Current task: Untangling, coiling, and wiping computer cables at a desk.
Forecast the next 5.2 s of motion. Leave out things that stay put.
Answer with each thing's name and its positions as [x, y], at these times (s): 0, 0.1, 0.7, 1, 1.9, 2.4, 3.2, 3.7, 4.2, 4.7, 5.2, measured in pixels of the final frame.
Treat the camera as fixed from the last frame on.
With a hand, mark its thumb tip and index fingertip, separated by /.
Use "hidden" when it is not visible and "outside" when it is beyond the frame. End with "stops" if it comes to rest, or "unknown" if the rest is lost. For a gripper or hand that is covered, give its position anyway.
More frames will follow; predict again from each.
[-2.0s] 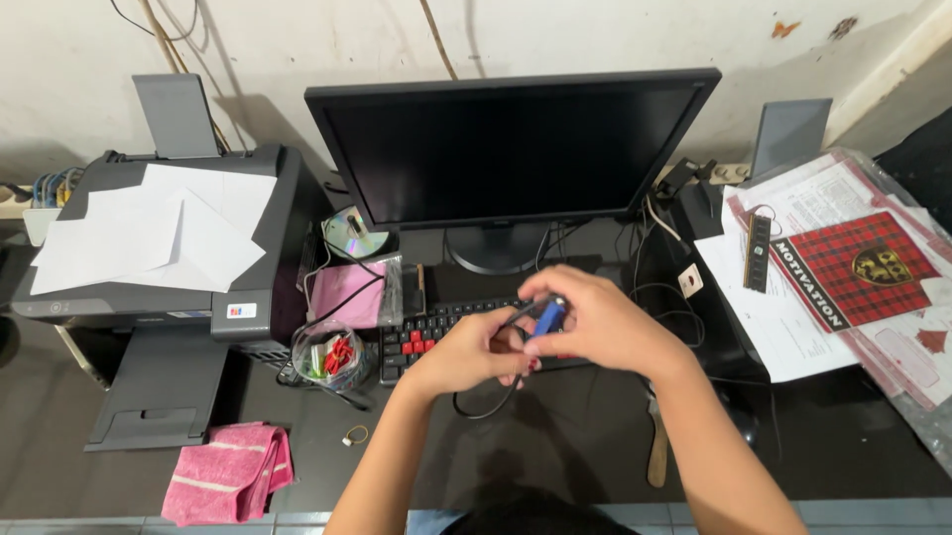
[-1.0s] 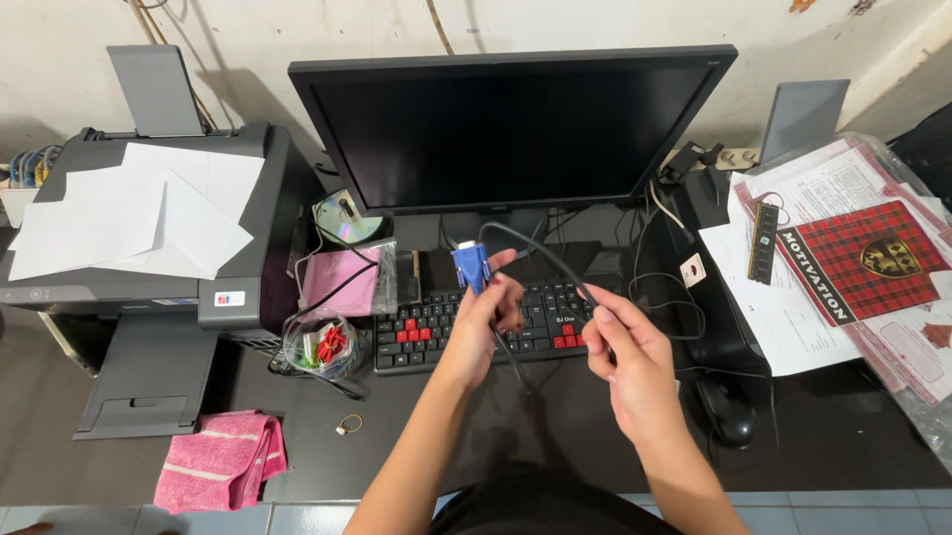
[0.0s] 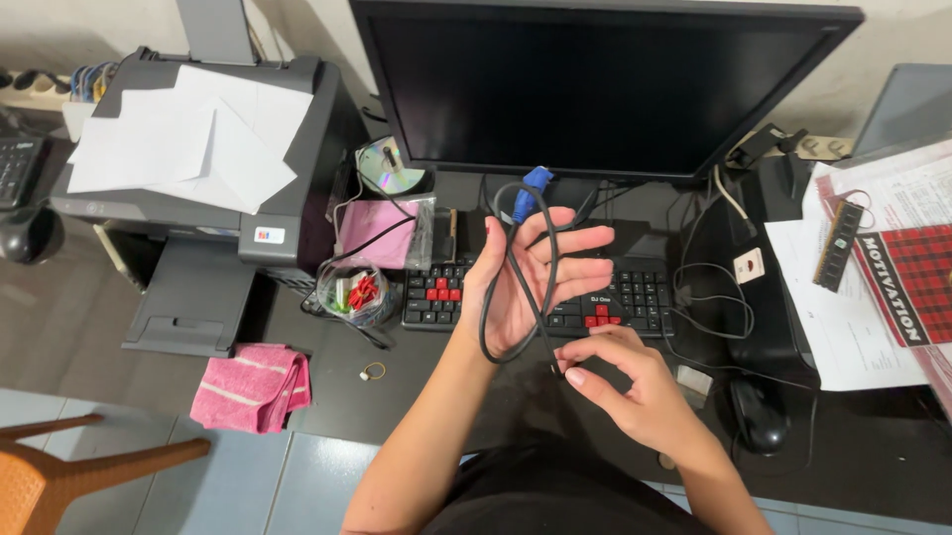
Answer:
black VGA cable with blue connector: [524, 270] [516, 274] [390, 413] [413, 421] [373, 316] [414, 273] [369, 290] [393, 275] [297, 330] [349, 416] [525, 299]
pink striped towel: [251, 388] [251, 388] [251, 388] [235, 375] [468, 455] [448, 322] [507, 372] [553, 353] [561, 315] [567, 267] [583, 256]
left hand: [484, 215]/[566, 211] [477, 222]/[559, 214] [383, 362]/[418, 345] [385, 368]/[406, 350] [321, 284]/[347, 241] [412, 293]/[456, 271] [367, 260]/[378, 252] [332, 242]/[358, 234] [188, 321]/[220, 296] [314, 312]/[330, 310] [546, 299]/[539, 304]
right hand: [571, 378]/[562, 360] [561, 382]/[555, 364] [317, 359]/[317, 357] [241, 407]/[241, 350] [509, 424]/[470, 413] [429, 354]/[459, 315] [509, 397]/[499, 330] [544, 375]/[522, 323] [566, 335]/[550, 302] [577, 271]/[569, 252] [593, 262]/[583, 235]

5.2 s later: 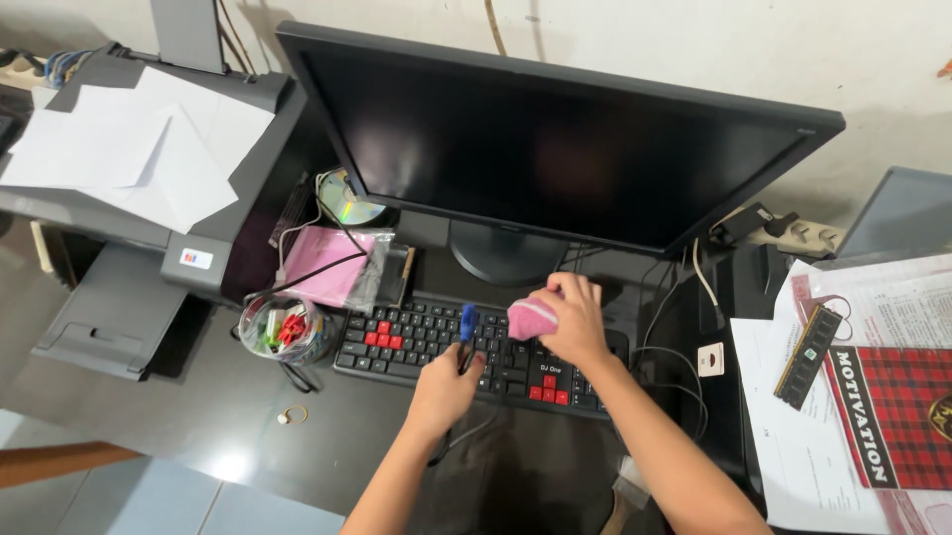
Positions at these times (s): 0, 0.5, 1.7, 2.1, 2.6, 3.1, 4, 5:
black VGA cable with blue connector: [463, 357] [473, 351] [446, 357] [431, 369] [423, 414] [411, 385] [407, 321] [529, 343]
pink striped towel: [533, 318] [524, 294] [578, 303] [569, 340] [258, 409] [175, 379] stops
left hand: [484, 361]/[478, 363] [487, 348]/[498, 355] [465, 356]/[475, 350] [451, 361]/[461, 358] [415, 401]/[441, 407] [435, 388]/[438, 387] [397, 280]/[420, 326] [551, 335]/[559, 350]
right hand: [543, 325]/[535, 295] [527, 296]/[518, 274] [570, 302]/[570, 278] [591, 331]/[548, 298] [188, 445]/[247, 392] [453, 393]/[457, 372] [465, 452]/[470, 424] [519, 404]/[541, 342]

